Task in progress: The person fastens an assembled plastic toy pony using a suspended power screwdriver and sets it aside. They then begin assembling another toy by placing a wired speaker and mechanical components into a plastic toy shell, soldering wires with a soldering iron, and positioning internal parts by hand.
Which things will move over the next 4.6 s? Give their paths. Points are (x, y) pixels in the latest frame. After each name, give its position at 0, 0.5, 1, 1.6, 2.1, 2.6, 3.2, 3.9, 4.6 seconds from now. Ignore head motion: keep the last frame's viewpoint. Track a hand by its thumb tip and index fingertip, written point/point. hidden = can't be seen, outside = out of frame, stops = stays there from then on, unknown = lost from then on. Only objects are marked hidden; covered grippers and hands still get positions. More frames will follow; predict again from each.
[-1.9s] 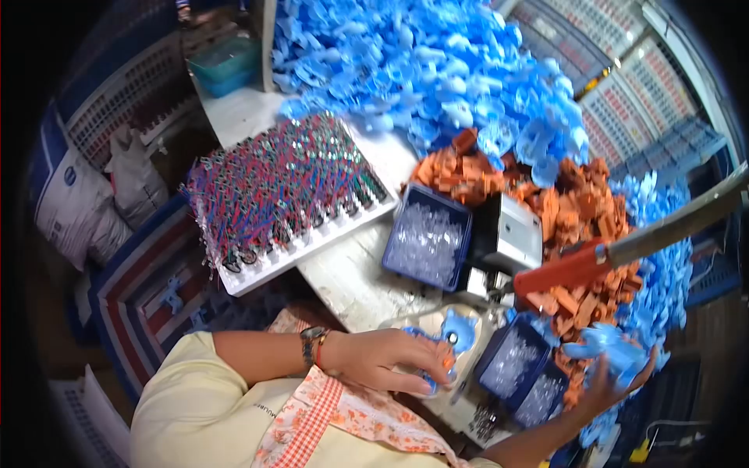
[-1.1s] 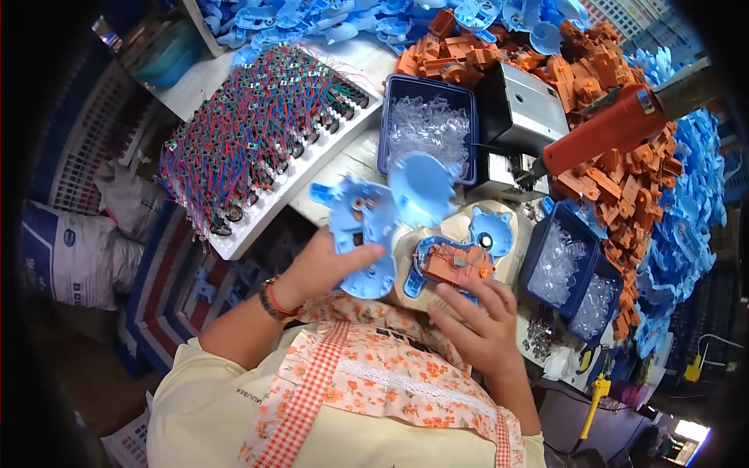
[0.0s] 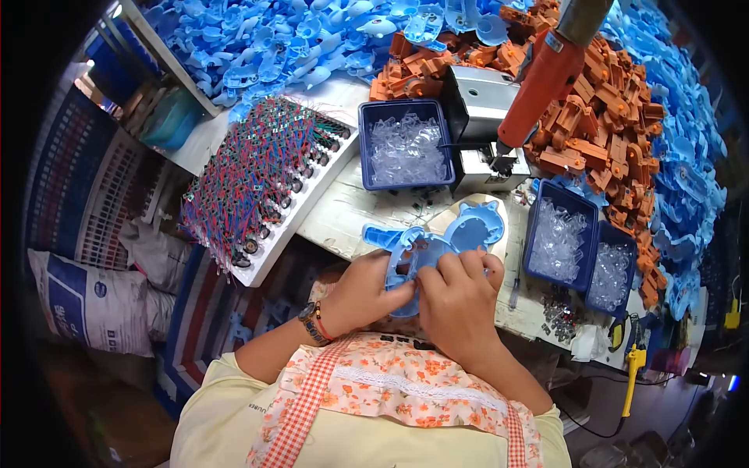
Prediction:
blue plastic toy pony: (426, 252) (428, 249) (430, 250) (457, 227) (434, 229) (457, 247) (459, 245) (458, 246) (475, 258)
left hand: (412, 286)/(408, 268) (409, 288)/(406, 270) (416, 295)/(411, 272) (414, 241)/(420, 218) (434, 291)/(449, 270) (402, 290)/(410, 272) (414, 269)/(427, 229) (407, 265)/(428, 228) (481, 234)/(492, 209)
right hand: (427, 285)/(425, 279) (428, 287)/(425, 281) (430, 285)/(426, 283) (472, 243)/(474, 181) (468, 245)/(452, 219) (471, 279)/(469, 269) (460, 302)/(479, 256) (456, 293)/(481, 249) (670, 436)/(613, 430)

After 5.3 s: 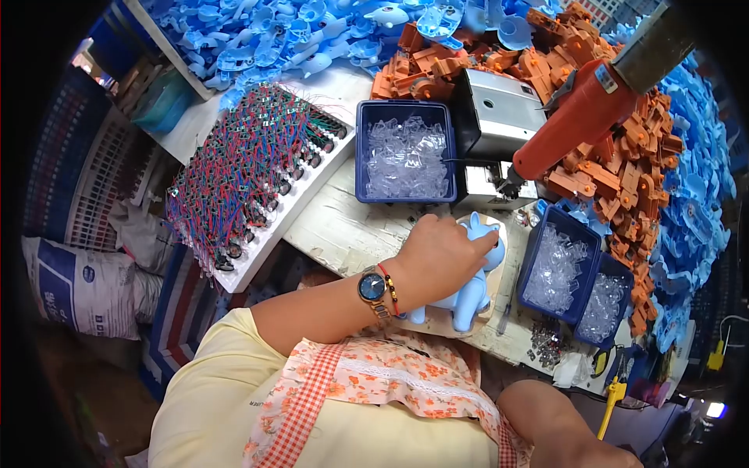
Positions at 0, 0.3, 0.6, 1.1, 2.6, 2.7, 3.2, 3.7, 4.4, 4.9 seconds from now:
orange power screwdriver: (575, 122) (575, 122) (575, 122) (586, 156) (587, 164) (595, 176) (576, 221) (600, 191) (563, 210) (535, 224)
left hand: (478, 264)/(492, 237) (478, 264)/(492, 238) (480, 264)/(492, 237) (480, 260)/(491, 235) (477, 261)/(484, 236) (477, 261)/(483, 236) (477, 262)/(484, 238) (472, 261)/(477, 235) (399, 297)/(422, 257) (404, 299)/(423, 259)

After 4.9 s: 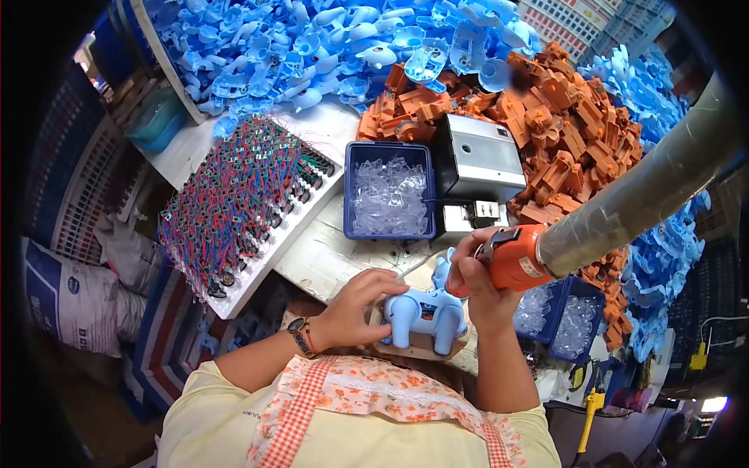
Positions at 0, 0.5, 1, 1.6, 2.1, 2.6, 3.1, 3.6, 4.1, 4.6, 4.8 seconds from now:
orange power screwdriver: (504, 260) (550, 208) (560, 314) (530, 318) (556, 218) (508, 236) (461, 234) (451, 241) (552, 219) (535, 243) (477, 270)
left hand: (389, 326)/(406, 290) (388, 324)/(405, 290) (388, 324)/(404, 291) (388, 325)/(405, 292) (388, 327)/(405, 292) (390, 327)/(405, 280) (388, 327)/(403, 288) (389, 330)/(404, 290) (403, 344)/(406, 288) stops
right hand: (452, 262)/(473, 236) (529, 183)/(542, 172) (534, 323)/(548, 272) (494, 339)/(513, 282) (538, 189)/(554, 179) (448, 239)/(473, 187) (384, 253)/(406, 207) (391, 260)/(414, 219) (533, 191)/(551, 177) (489, 246)/(505, 193) (383, 304)/(408, 237)

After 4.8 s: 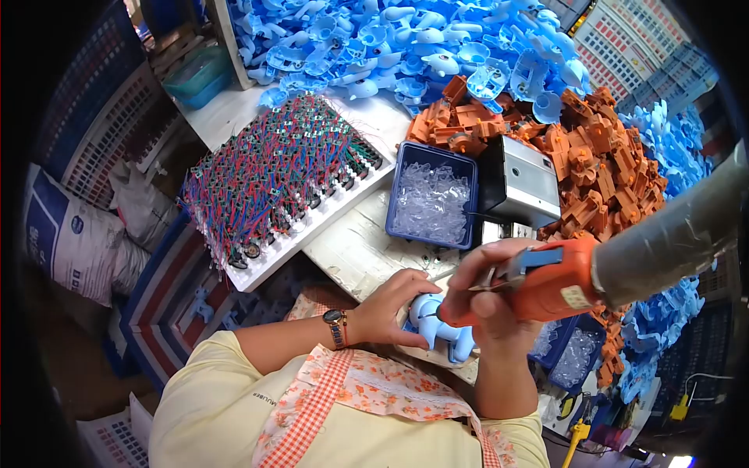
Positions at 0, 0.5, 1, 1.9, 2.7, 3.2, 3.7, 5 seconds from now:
blue plastic toy pony: (442, 326) (442, 326) (442, 326) (442, 326) (442, 326) (442, 326) (442, 326) (463, 297)
orange power screwdriver: (530, 284) (485, 296) (565, 265) (588, 206) stops
small clear plastic part: hidden hidden hidden hidden (464, 299) (464, 314) (455, 309) (472, 266)
small clear plastic part: hidden hidden hidden hidden (560, 314) (472, 318) (461, 313) hidden
left hand: (426, 348)/(437, 290) (429, 344)/(436, 286) (427, 332)/(434, 293) (419, 202)/(421, 195) (461, 299)/(466, 290) (455, 321)/(460, 314) (448, 315)/(453, 308) (426, 303)/(439, 279)
right hand: (451, 302)/(487, 244) (421, 303)/(441, 257) (527, 272)/(549, 223) (546, 308)/(557, 296) (563, 319)/(565, 307) (471, 327)/(475, 313) (460, 320)/(464, 308) (509, 345)/(512, 327)

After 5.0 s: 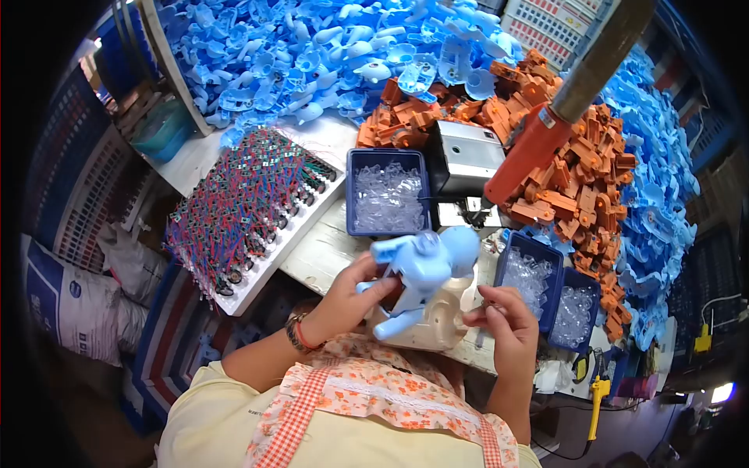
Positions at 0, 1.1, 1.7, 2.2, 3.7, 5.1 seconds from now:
blue plastic toy pony: (421, 271) (420, 246) (437, 283) (440, 316) hidden hidden
white foam tray of wired speakers: (252, 214) (252, 214) (252, 214) (252, 214) (246, 215) (244, 196)
small clear plastic part: (427, 243) (376, 240) (400, 257) (411, 300) hidden hidden
left hand: (392, 287)/(400, 263) (405, 280)/(408, 255) (416, 325)/(416, 270) (413, 356)/(420, 283) (208, 294)/(226, 274) (215, 114)/(217, 113)
right hand: (484, 310)/(481, 292) (421, 287)/(434, 279) (419, 325)/(445, 263) (428, 359)/(461, 283) (419, 337)/(416, 329) (459, 320)/(457, 314)

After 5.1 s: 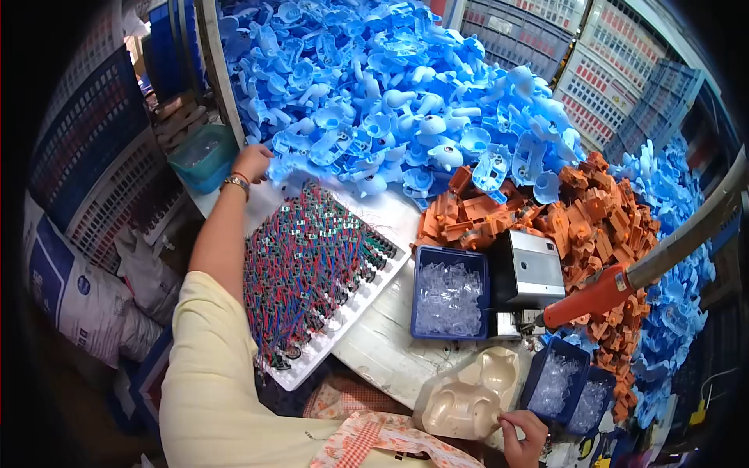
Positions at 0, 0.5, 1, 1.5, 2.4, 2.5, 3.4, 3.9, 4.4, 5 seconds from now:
blue plastic pony half shell: hidden (378, 290) (503, 387) (500, 394) (472, 377) (475, 385) (487, 378) stops
orange plastic gearbox: hidden hidden hidden hidden hidden (621, 315) (512, 416) (492, 427) (474, 430) (493, 415)
left hand: (270, 161)/(272, 159) (303, 296)/(322, 282) (358, 327)/(363, 302) (355, 319)/(366, 299) (448, 434)/(472, 421) (442, 434)/(461, 426) (505, 430)/(514, 403) (486, 434)/(495, 415) (476, 436)/(482, 420) (490, 436)/(499, 400)
right hand: (504, 421)/(504, 417) (485, 436)/(506, 405) (526, 417)/(542, 391) (525, 420)/(547, 390) (611, 354)/(612, 354) (608, 323)/(614, 315) (504, 426)/(507, 405) (505, 438)/(511, 430) (491, 441)/(495, 439) (502, 415)/(517, 412)

